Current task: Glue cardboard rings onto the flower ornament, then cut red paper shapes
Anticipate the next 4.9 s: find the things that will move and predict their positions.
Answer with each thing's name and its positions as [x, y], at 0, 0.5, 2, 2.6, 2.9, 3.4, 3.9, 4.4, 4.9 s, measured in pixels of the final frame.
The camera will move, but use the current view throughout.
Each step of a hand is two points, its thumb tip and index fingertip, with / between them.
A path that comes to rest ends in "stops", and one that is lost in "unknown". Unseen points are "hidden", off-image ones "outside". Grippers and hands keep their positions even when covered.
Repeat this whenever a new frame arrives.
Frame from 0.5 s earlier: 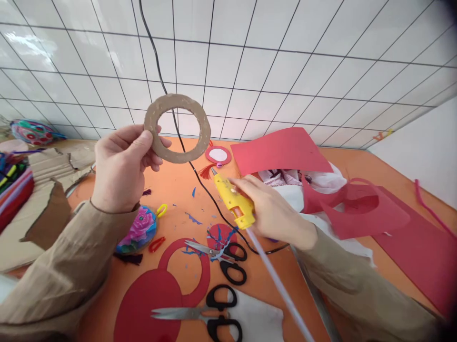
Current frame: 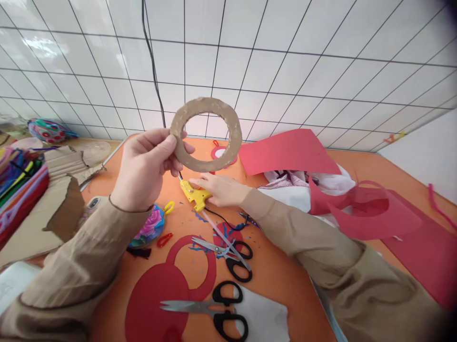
brown cardboard ring: [206, 134] [224, 149] [244, 165] [212, 196] [201, 194] [204, 191] stops
flower ornament with yellow loop and tassel: [148, 224] [148, 224] [163, 210] [207, 181] [209, 184] [212, 185] [211, 184] [209, 187] [208, 191]
left hand: [181, 136]/[188, 142] [195, 152]/[200, 156] [165, 182]/[157, 179] [187, 145]/[180, 148] [188, 144]/[178, 150] [195, 149]/[186, 154] [195, 151]/[191, 156] [198, 156]/[191, 159] [199, 161]/[194, 162]
right hand: [209, 197]/[188, 184] [231, 203]/[220, 171] [234, 208]/[231, 193] [222, 219]/[209, 210] [218, 214]/[200, 207] [215, 213]/[200, 203] [215, 212]/[200, 203] [213, 212]/[200, 204] [210, 216]/[202, 206]

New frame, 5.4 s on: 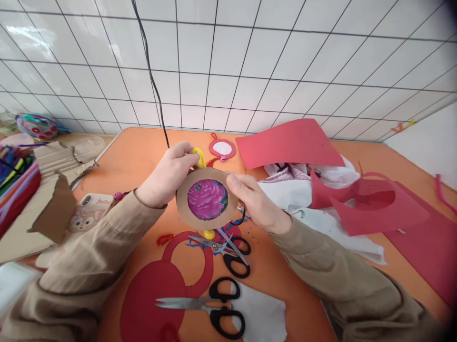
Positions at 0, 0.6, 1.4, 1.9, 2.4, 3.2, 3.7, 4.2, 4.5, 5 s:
brown cardboard ring: [207, 199] [220, 190] [228, 185] [229, 184] [228, 185] [226, 190] [223, 190] [222, 194] [222, 192] [219, 179]
flower ornament with yellow loop and tassel: [207, 199] [220, 190] [228, 186] [228, 185] [228, 188] [225, 193] [222, 191] [221, 196] [222, 193] [219, 179]
left hand: [202, 160]/[195, 162] [215, 148]/[211, 168] [222, 164]/[213, 183] [221, 167]/[222, 155] [229, 171]/[224, 163] [228, 166]/[221, 180] [225, 163]/[215, 178] [235, 170]/[224, 182] [229, 161]/[221, 178] [217, 151]/[213, 169]

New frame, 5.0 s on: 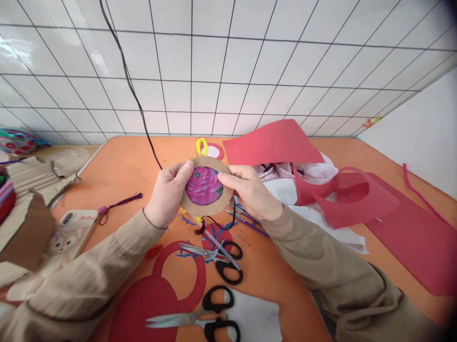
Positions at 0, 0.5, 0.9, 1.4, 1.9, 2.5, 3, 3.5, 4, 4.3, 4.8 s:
brown cardboard ring: [204, 186] [202, 175] [198, 171] [186, 166] [188, 178] [194, 178] [187, 175] [178, 156] [85, 100] [128, 165] [136, 185]
yellow hot glue gun: [186, 213] [186, 213] [186, 213] [186, 213] [186, 213] [186, 213] [186, 213] [184, 198] [191, 171] [208, 148] [229, 140]
flower ornament with yellow loop and tassel: [204, 186] [202, 175] [198, 171] [186, 165] [188, 178] [194, 178] [187, 175] [178, 160] [95, 114] [130, 163] [138, 184]
left hand: [200, 159]/[198, 176] [194, 156]/[197, 165] [178, 142]/[198, 161] [176, 146]/[183, 152] [184, 156]/[192, 164] [180, 150]/[194, 161] [169, 145]/[189, 160] [148, 142]/[178, 140] [44, 99]/[85, 81] [114, 129]/[136, 129] [145, 159]/[154, 161]
right hand: [214, 174]/[221, 187] [231, 152]/[221, 182] [211, 171]/[208, 181] [205, 181]/[203, 180] [212, 189]/[199, 186] [212, 191]/[204, 185] [220, 171]/[213, 164] [205, 196]/[186, 191] [204, 184]/[194, 166] [217, 170]/[212, 152] [227, 171]/[226, 163]

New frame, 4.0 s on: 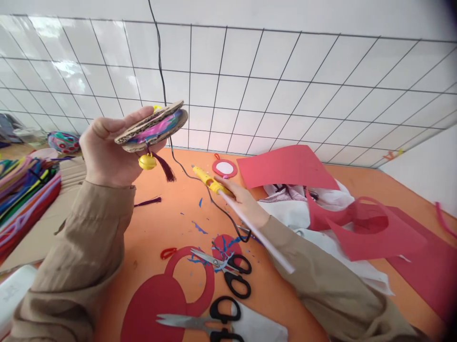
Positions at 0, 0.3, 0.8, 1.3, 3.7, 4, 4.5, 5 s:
brown cardboard ring: [149, 122] [166, 170] [166, 187] hidden [187, 165] [188, 166] [186, 166] [183, 165]
yellow hot glue gun: [210, 181] [230, 163] [250, 159] [251, 167] [253, 202] [250, 205] [253, 205] [262, 202]
flower ornament with yellow loop and tassel: [153, 131] [167, 168] [168, 186] hidden [187, 166] [188, 167] [186, 167] [184, 165]
left hand: [128, 121]/[152, 110] [161, 142]/[176, 143] [177, 167]/[182, 169] unknown
right hand: [220, 195]/[212, 178] [234, 183]/[231, 167] [244, 185]/[243, 178] [233, 219]/[230, 204] [239, 214]/[240, 215] [237, 218]/[241, 221] [240, 218]/[253, 225] [246, 213]/[250, 215]

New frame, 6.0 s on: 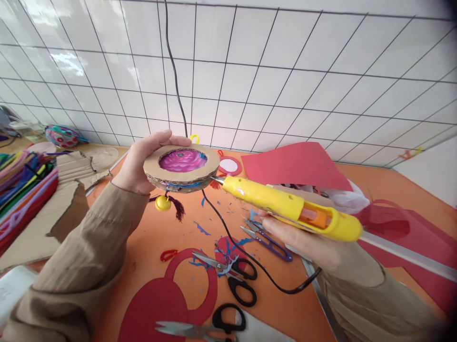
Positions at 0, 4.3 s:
brown cardboard ring: [182, 162] [201, 181]
flower ornament with yellow loop and tassel: [182, 163] [201, 181]
left hand: [173, 128]/[188, 143] [206, 166]/[205, 154]

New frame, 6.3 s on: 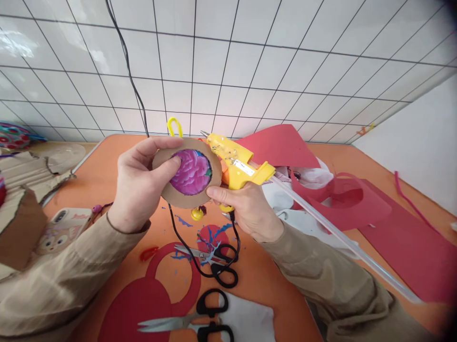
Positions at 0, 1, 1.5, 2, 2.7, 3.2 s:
brown cardboard ring: [188, 172] [183, 164] [186, 170] [202, 153] [203, 161] [185, 157]
yellow hot glue gun: hidden [264, 155] [289, 147] [283, 148] [279, 151] [340, 159]
flower ornament with yellow loop and tassel: [190, 172] [183, 165] [186, 172] [202, 158] [203, 165] [186, 158]
left hand: [182, 159]/[182, 145] [177, 158]/[185, 151] [174, 155]/[190, 159] [172, 150]/[199, 162] [202, 180]/[201, 173] [181, 165]/[193, 156]

